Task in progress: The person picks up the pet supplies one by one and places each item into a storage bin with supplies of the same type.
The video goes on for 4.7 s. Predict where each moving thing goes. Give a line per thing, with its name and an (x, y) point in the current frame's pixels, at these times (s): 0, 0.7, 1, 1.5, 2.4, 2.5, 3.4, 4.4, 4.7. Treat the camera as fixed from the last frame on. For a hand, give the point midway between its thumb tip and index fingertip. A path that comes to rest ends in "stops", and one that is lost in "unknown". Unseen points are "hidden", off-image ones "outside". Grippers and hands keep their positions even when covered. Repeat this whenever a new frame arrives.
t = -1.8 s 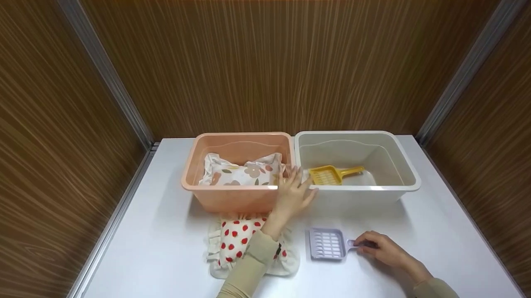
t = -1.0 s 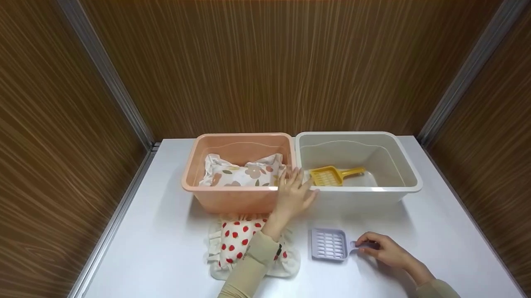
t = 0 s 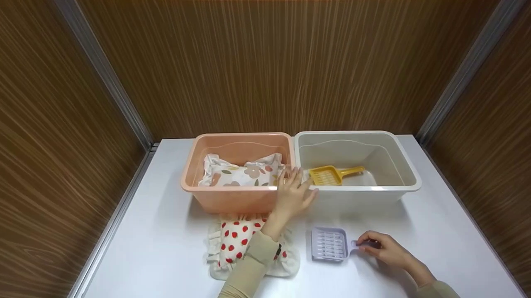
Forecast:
purple litter scoop: (339, 245) (339, 245) (340, 244) (340, 242) (343, 238) (344, 238) (349, 231) (353, 222) (354, 219)
right hand: (364, 244) (366, 244) (365, 243) (365, 242) (370, 238) (371, 238) (376, 232) (382, 222) (381, 219)

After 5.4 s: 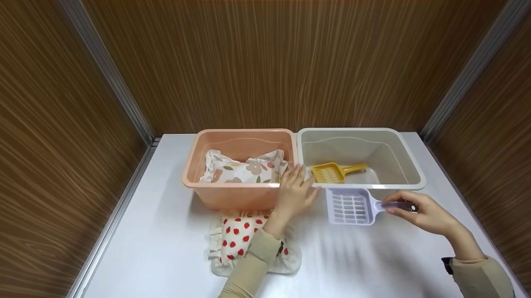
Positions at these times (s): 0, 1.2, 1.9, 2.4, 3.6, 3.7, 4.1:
purple litter scoop: (362, 207) (362, 190) (363, 176) (363, 164) (356, 151) (355, 149) (351, 147)
right hand: (390, 207) (390, 189) (394, 175) (394, 164) (386, 147) (384, 146) (378, 142)

